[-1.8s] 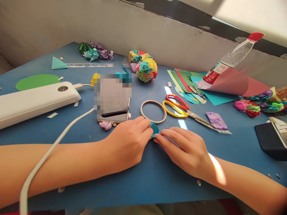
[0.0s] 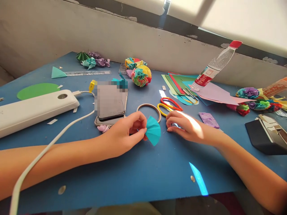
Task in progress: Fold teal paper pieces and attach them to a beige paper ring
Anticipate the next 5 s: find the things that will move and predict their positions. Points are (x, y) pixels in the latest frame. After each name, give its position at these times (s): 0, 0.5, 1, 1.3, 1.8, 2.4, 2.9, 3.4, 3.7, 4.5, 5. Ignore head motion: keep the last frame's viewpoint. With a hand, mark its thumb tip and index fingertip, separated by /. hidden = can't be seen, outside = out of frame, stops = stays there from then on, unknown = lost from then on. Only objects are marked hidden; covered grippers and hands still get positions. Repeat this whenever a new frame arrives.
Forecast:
folded teal paper piece: (153, 130) (145, 136) (150, 136) (149, 141) (147, 165) (154, 139) (152, 138) (156, 141) (156, 147) (155, 143) (158, 145)
thin needle with thread: (165, 131) (160, 136) (160, 144) (159, 145) (158, 146) (156, 147) (158, 146) (159, 144) hidden hidden hidden
left hand: (147, 130)/(146, 130) (138, 136)/(153, 132) (149, 142)/(155, 134) (147, 138)/(153, 138) (151, 151)/(138, 160) (147, 145)/(154, 143) (148, 147)/(147, 148) (147, 147)/(149, 148) (145, 140)/(155, 143) (150, 147)/(156, 140) (149, 149)/(151, 149)
right hand: (170, 129)/(169, 130) (169, 133)/(166, 137) (162, 143)/(162, 137) (161, 144)/(162, 138) (163, 149)/(159, 150) (165, 148)/(160, 142) (155, 168)/(158, 148) (162, 154)/(166, 146) (165, 157)/(164, 142) (165, 146)/(161, 141) (163, 154)/(165, 144)

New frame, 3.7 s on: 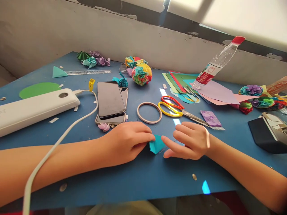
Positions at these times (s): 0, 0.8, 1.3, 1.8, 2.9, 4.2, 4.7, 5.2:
left hand: (146, 138)/(156, 141) (151, 144)/(157, 137) (150, 146)/(152, 146) (153, 155)/(153, 151) (153, 153)/(147, 157) (156, 149)/(154, 150) (156, 150)/(154, 150) (157, 151)/(151, 152)
right hand: (166, 154)/(165, 139) (166, 143)/(162, 139) (163, 151)/(166, 142) (162, 154)/(165, 145) (170, 163)/(164, 158) (166, 154)/(164, 151) (173, 161)/(163, 152) (172, 152)/(163, 148)

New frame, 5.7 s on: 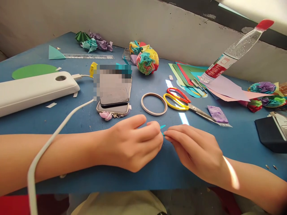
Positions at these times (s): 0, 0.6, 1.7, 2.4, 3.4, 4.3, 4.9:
folded teal paper piece: (162, 128) (157, 129) (159, 133) (161, 131) (162, 132) (160, 136) (162, 129)
left hand: (159, 144)/(156, 140) (156, 126)/(158, 128) (158, 131)/(161, 133) (157, 132)/(158, 133) (155, 135)/(158, 136) (158, 133)/(161, 134) (156, 135)/(159, 133)
right hand: (173, 141)/(166, 138) (171, 128)/(164, 120) (173, 140)/(166, 130) (175, 141)/(167, 131) (172, 145)/(167, 134) (172, 152)/(164, 137) (175, 147)/(166, 134)

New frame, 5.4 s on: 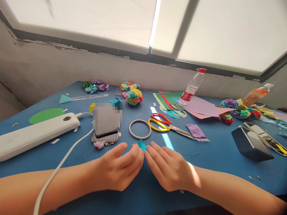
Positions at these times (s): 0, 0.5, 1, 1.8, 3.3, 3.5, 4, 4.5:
folded teal paper piece: (142, 146) (142, 147) (143, 147) (144, 152) (144, 150) (144, 150) (142, 148) (144, 159)
left hand: (136, 166)/(141, 158) (136, 170)/(144, 159) (135, 168)/(144, 160) (139, 173)/(146, 166) (140, 170)/(144, 162) (141, 168)/(145, 160) (141, 167)/(143, 161) (139, 155)/(139, 163)
right hand: (152, 166)/(146, 155) (155, 160)/(147, 153) (156, 164)/(147, 155) (156, 172)/(148, 162) (155, 168)/(147, 158) (156, 169)/(148, 159) (156, 169)/(148, 159) (153, 168)/(147, 158)

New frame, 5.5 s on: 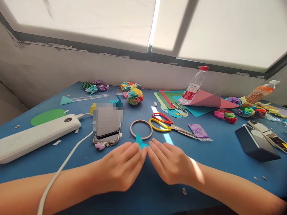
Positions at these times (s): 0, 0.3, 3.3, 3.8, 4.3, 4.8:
folded teal paper piece: (141, 143) (133, 130) (138, 142) (136, 138) (139, 137) (136, 135)
left hand: (141, 161)/(145, 154) (133, 141)/(137, 142) (137, 156)/(140, 150) (134, 148)/(138, 145) (139, 149)/(141, 146) (134, 142)/(137, 141)
right hand: (151, 158)/(148, 150) (143, 135)/(146, 143) (158, 197)/(147, 183) (147, 148)/(141, 143) (149, 146)/(144, 142) (146, 141)/(142, 140)

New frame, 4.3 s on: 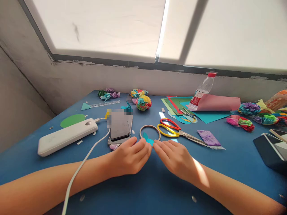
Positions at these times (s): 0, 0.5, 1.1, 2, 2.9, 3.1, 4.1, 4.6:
folded teal paper piece: (148, 140) (145, 138) (147, 147) (145, 148) (147, 140) (151, 149) (149, 153) (147, 141)
left hand: (149, 151)/(151, 148) (145, 144)/(147, 143) (147, 143)/(147, 148) (145, 140)/(146, 144) (148, 155)/(151, 151) (145, 147)/(149, 148) (141, 147)/(147, 150) (147, 154)/(151, 151)
right hand: (158, 149)/(153, 145) (155, 144)/(152, 143) (155, 150)/(148, 144) (163, 141)/(156, 140) (156, 147)/(155, 151) (159, 148)/(154, 148) (157, 150)/(153, 152) (155, 150)/(154, 154)

